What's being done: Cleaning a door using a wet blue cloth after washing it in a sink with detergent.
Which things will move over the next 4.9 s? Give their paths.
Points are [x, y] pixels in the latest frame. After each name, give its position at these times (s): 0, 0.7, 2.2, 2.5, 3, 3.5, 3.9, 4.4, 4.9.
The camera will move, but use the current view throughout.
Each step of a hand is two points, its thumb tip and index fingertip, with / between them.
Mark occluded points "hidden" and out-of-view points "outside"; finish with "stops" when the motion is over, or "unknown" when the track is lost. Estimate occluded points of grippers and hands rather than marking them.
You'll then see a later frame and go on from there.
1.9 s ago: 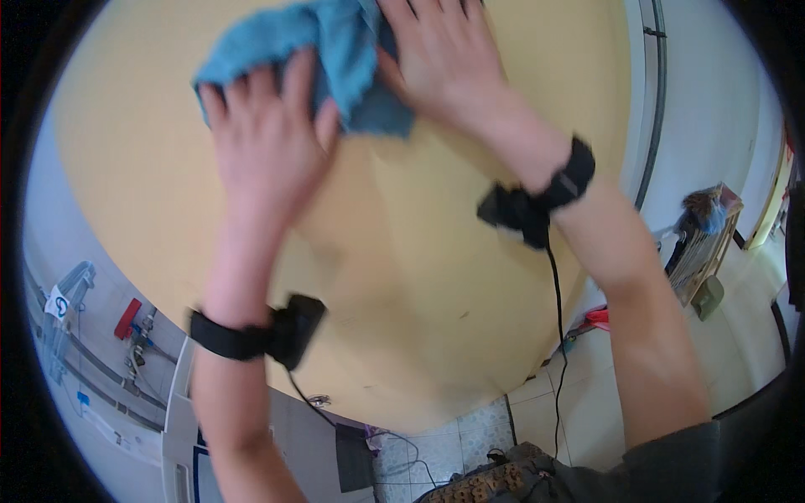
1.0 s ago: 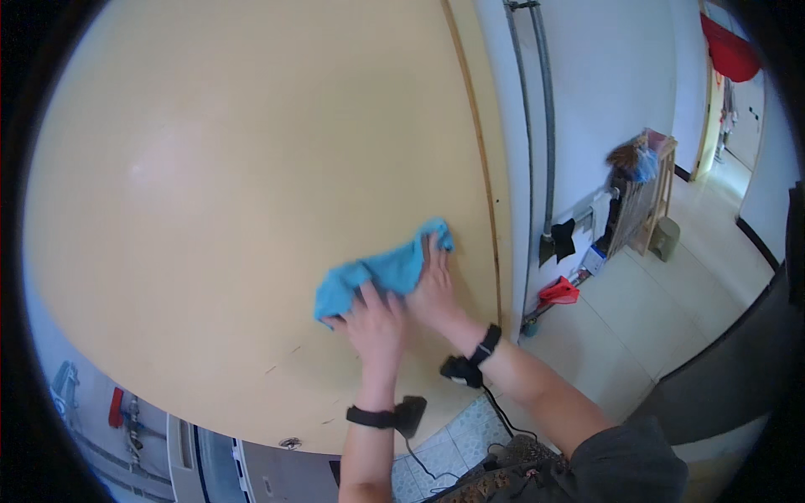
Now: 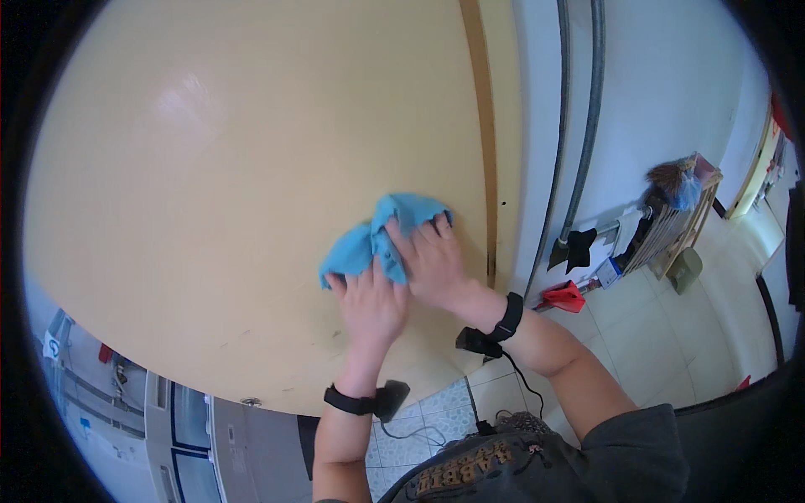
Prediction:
blue cloth: [381, 235] [397, 243] [390, 215] [375, 235] [340, 258] [414, 199] [335, 234] [404, 265] [407, 198]
left hand: [397, 277]/[374, 244] [408, 279]/[400, 244] [396, 267]/[384, 232] [384, 282]/[369, 246] [349, 309]/[340, 272] [410, 249]/[412, 217] [342, 290]/[331, 260] [407, 304]/[398, 270] [409, 247]/[404, 209]
right hand: [395, 254]/[389, 212] [414, 261]/[405, 221] [394, 237]/[396, 194] [383, 254]/[380, 215] [347, 290]/[337, 251] [416, 222]/[428, 174] [347, 261]/[329, 223] [412, 287]/[407, 251] [413, 224]/[412, 173]

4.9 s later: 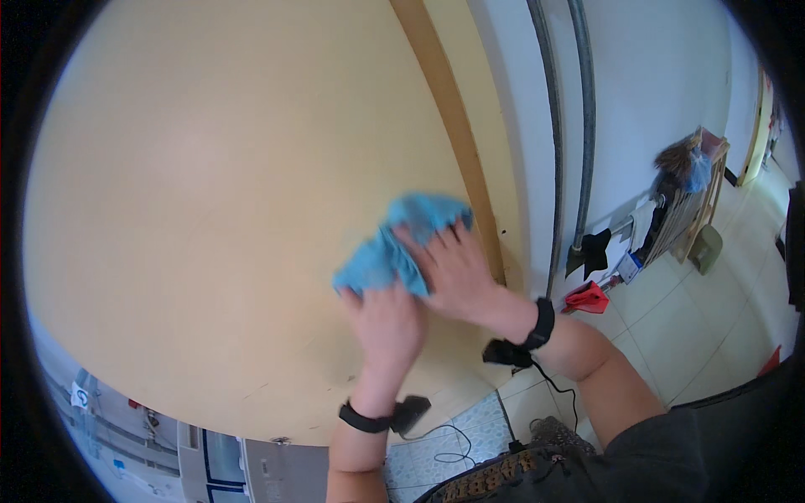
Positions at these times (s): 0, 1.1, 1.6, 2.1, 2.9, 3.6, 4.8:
blue cloth: [396, 245] [391, 303] hidden hidden outside hidden hidden
left hand: [407, 292]/[395, 257] [407, 344]/[387, 310] [239, 46]/[235, 3] unknown
right hand: [405, 272]/[396, 222] [404, 326]/[386, 296] unknown

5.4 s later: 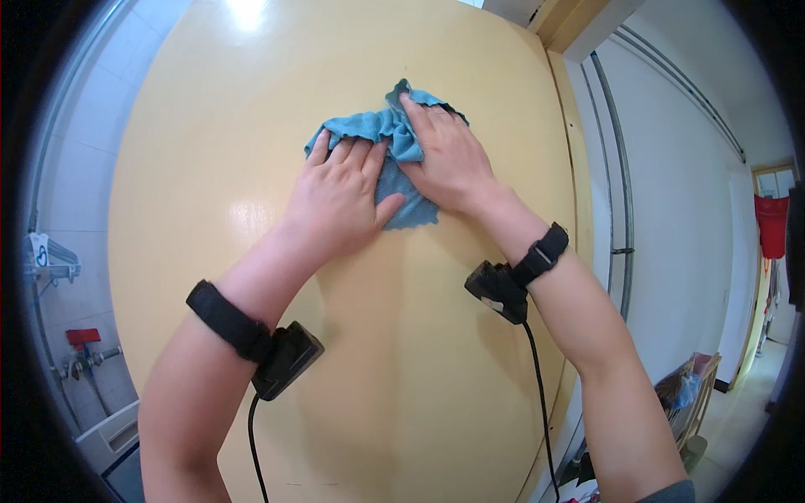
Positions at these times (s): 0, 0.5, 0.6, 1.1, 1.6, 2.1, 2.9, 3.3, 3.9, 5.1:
blue cloth: [390, 142] [394, 118] [392, 132] [390, 133] [399, 94] [393, 105] [383, 106] [365, 119] [454, 72] [527, 342]
left hand: [398, 194]/[374, 135] [400, 162]/[376, 112] [396, 179]/[377, 122] [396, 187]/[371, 130] [415, 146]/[386, 92] [406, 148]/[379, 100] [388, 149]/[364, 110] [364, 186]/[344, 135] [462, 105]/[441, 66] [517, 385]/[518, 355]
right hand: [401, 156]/[411, 100] [399, 118]/[408, 73] [397, 135]/[408, 85] [402, 139]/[413, 88] [398, 86]/[410, 50] [394, 99]/[406, 58] [368, 80]/[400, 49] [346, 126]/[362, 78] [453, 56]/[468, 34] [521, 356]/[544, 311]

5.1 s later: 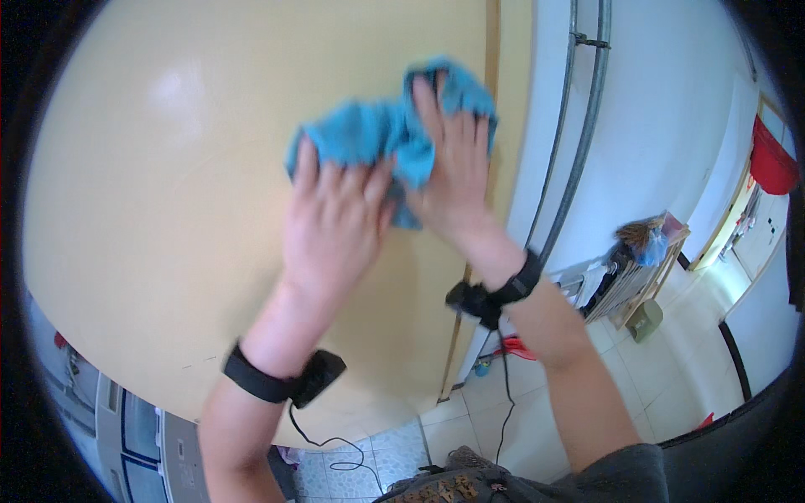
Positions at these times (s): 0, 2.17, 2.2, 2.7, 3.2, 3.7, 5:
blue cloth: [396, 132] [216, 397] [219, 403] [183, 350] [239, 413] [303, 382] [294, 402]
left hand: [388, 200]/[384, 153] [239, 397]/[225, 392] [241, 404]/[230, 397] [213, 363]/[203, 349] [255, 403]/[244, 396] [315, 383]/[316, 358] [295, 426]/[275, 413]
right hand: [391, 153]/[420, 82] [230, 416]/[204, 410] [231, 423]/[208, 418] [192, 380]/[162, 368] [252, 434]/[231, 431] [317, 404]/[293, 401] [302, 412]/[292, 390]

